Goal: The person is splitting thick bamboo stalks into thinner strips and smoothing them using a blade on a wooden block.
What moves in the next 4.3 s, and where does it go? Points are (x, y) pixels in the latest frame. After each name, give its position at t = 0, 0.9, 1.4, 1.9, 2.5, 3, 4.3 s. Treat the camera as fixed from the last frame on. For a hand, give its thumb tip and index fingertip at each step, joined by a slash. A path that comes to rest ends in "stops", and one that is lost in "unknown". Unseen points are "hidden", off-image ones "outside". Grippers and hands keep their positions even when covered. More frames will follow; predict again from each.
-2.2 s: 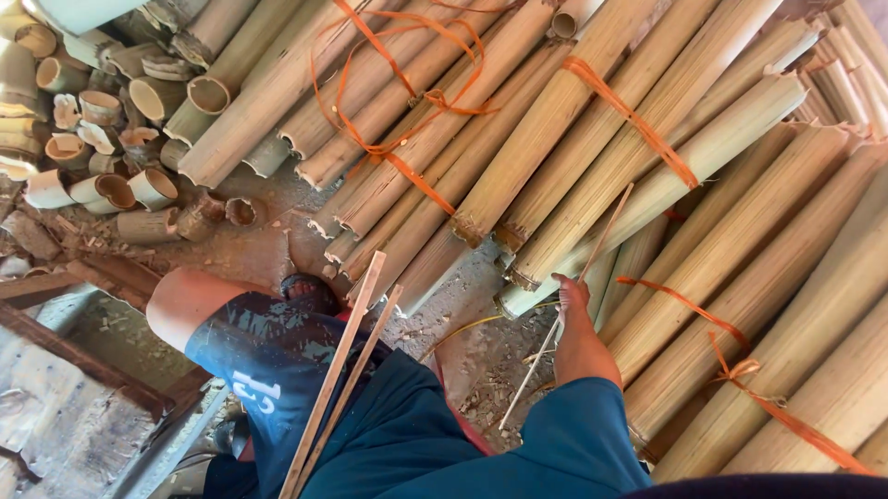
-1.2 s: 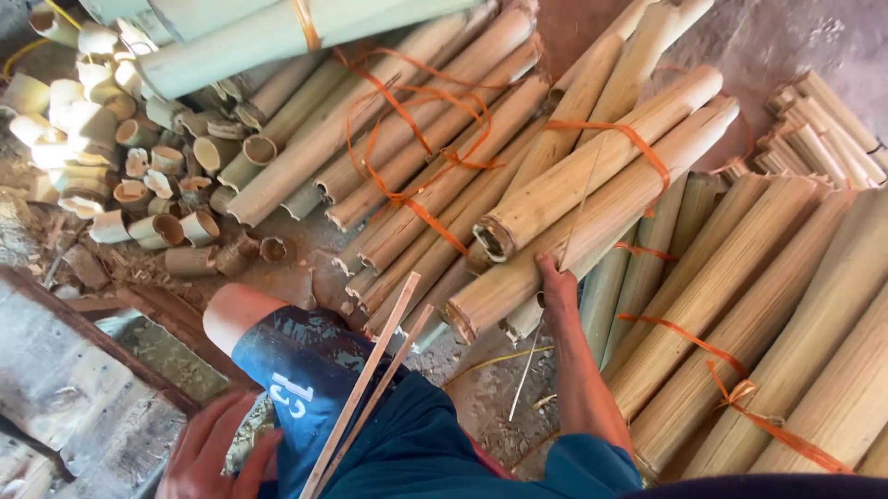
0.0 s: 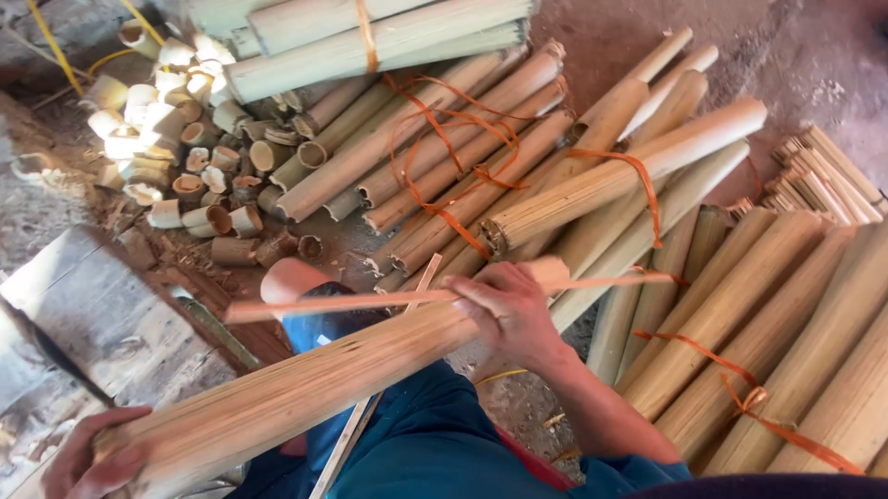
thick bamboo tube: (326, 377) (224, 434) (284, 351) (307, 258) (305, 239) (309, 225) (312, 256)
thin bamboo measuring strip: (451, 294) (242, 400) (257, 348) (265, 266) hidden hidden hidden
left hand: (134, 454)/(140, 416) outside outside (228, 376)/(172, 357) (208, 373)/(149, 342) (211, 367)/(146, 341) (153, 380)/(115, 377)
right hand: (456, 304)/(447, 284) (237, 436)/(215, 430) (307, 352)/(241, 345) (289, 313)/(220, 275) (283, 314)/(247, 251) (287, 296)/(250, 234) (315, 298)/(281, 240)

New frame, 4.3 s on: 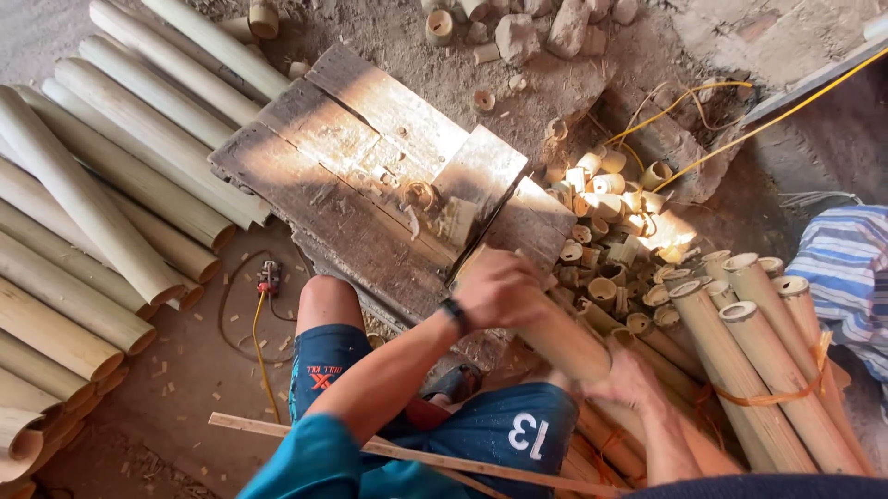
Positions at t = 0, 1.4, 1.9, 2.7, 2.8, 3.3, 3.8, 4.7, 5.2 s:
thick bamboo tube: (590, 363) (571, 399) (550, 402) (590, 285) (576, 331) (603, 368) (614, 360) (598, 341) (600, 336)
thin bamboo measuring strip: hidden (580, 383) (556, 388) hidden hidden hidden hidden hidden hidden
left hand: (530, 301)/(529, 272) (438, 315)/(427, 306) (426, 328)/(413, 331) (610, 343)/(614, 292) (567, 320)/(563, 295) (563, 333)/(548, 327) (524, 335)/(551, 282) (536, 335)/(554, 285) (544, 335)/(557, 285)
right hand: (577, 388)/(603, 339) (570, 391)/(572, 368) (579, 416)/(556, 395) (639, 421)/(645, 345) (622, 422)/(625, 352) (592, 381)/(623, 338) (598, 391)/(625, 335) (602, 385)/(630, 338) (604, 380)/(635, 336)

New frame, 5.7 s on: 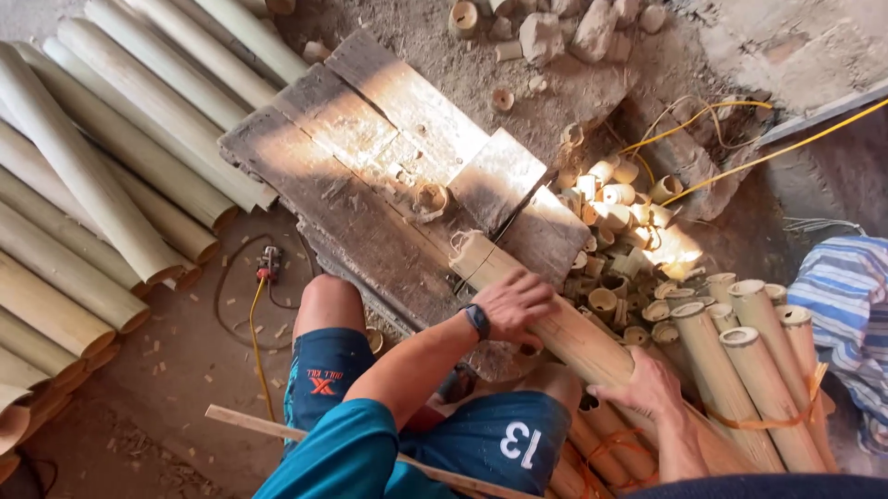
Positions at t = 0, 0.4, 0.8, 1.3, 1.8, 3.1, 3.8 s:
thick bamboo tube: (597, 356) (588, 357) (591, 356) (573, 383) (584, 421) (642, 399) (159, 235)
thin bamboo measuring strip: hidden hidden hidden hidden (602, 409) hidden (554, 315)
left hand: (536, 354)/(558, 306) (534, 355)/(562, 298) (530, 346)/(561, 292) (510, 319)/(487, 267) (476, 342)/(458, 307) (554, 446)/(563, 377) (216, 257)/(227, 258)
right hand: (593, 398)/(629, 356) (595, 399)/(623, 358) (593, 398)/(620, 361) (583, 417)/(616, 374) (568, 460)/(620, 420) outside/(623, 449) (545, 389)/(558, 391)

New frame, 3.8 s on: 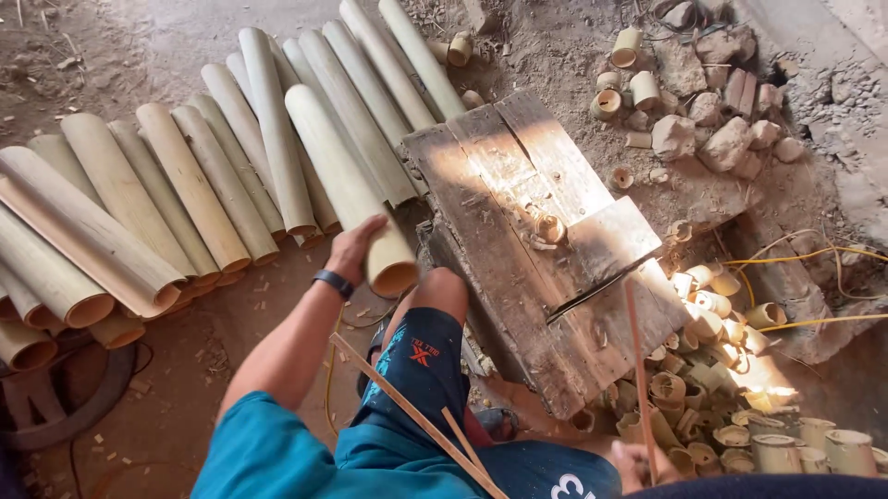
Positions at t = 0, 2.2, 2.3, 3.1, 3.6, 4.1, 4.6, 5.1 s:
thick bamboo tube: hidden outside outside outside outside outside outside (625, 482)
thin bamboo measuring strip: (640, 374) (561, 498) (561, 498) (561, 498) (524, 497) (481, 496) (525, 486) (544, 479)
right hand: (618, 438)/(628, 447) outside outside outside outside outside outside outside

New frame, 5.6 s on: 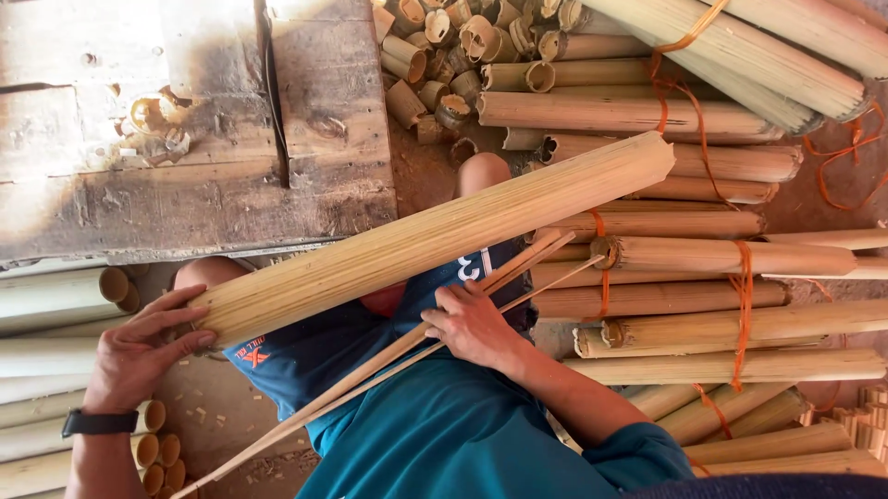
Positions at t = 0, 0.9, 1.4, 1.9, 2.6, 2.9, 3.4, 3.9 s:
thick bamboo tube: (423, 243) (423, 253) (498, 193) (510, 155) (500, 142) (497, 139) (499, 129) (498, 136)
thin bamboo measuring strip: (402, 367) (422, 355) stops
short thin bamboo strip: (486, 287) (426, 257) (500, 186) (571, 117) hidden hidden hidden hidden
left hand: (206, 342)/(203, 310) (215, 321)/(209, 306) (397, 239)/(370, 179) (398, 188)/(385, 132) (420, 195)/(394, 138) (402, 172)/(377, 104) (404, 172)/(368, 107) (400, 171)/(370, 111)
right hand: (430, 331)/(425, 312) (464, 250)/(446, 222) (519, 227)/(515, 152) (530, 191)/(523, 107) (545, 185)/(556, 114) (547, 176)/(552, 103) (543, 165)/(548, 97) (543, 172)/(549, 105)

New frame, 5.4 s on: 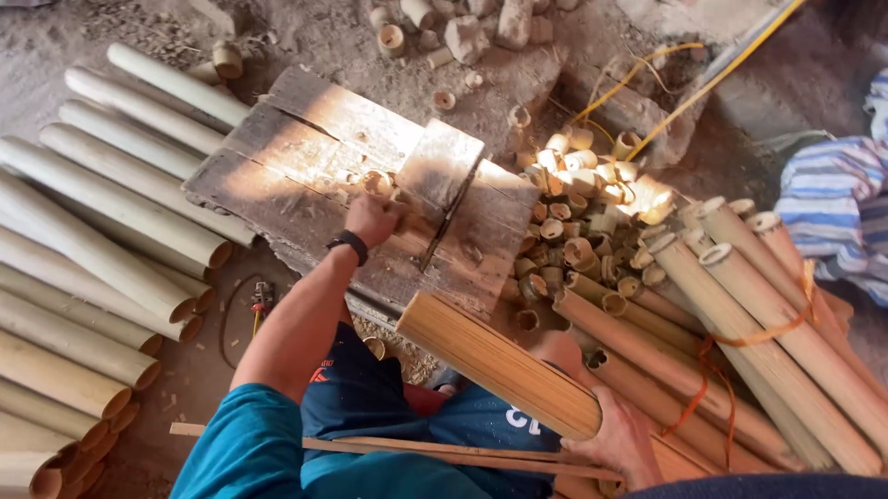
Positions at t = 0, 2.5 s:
thick bamboo tube: (548, 395) (533, 272)
left hand: (394, 207)/(390, 219) (536, 334)/(540, 284)
right hand: (566, 445)/(592, 390) (586, 397)/(575, 338)

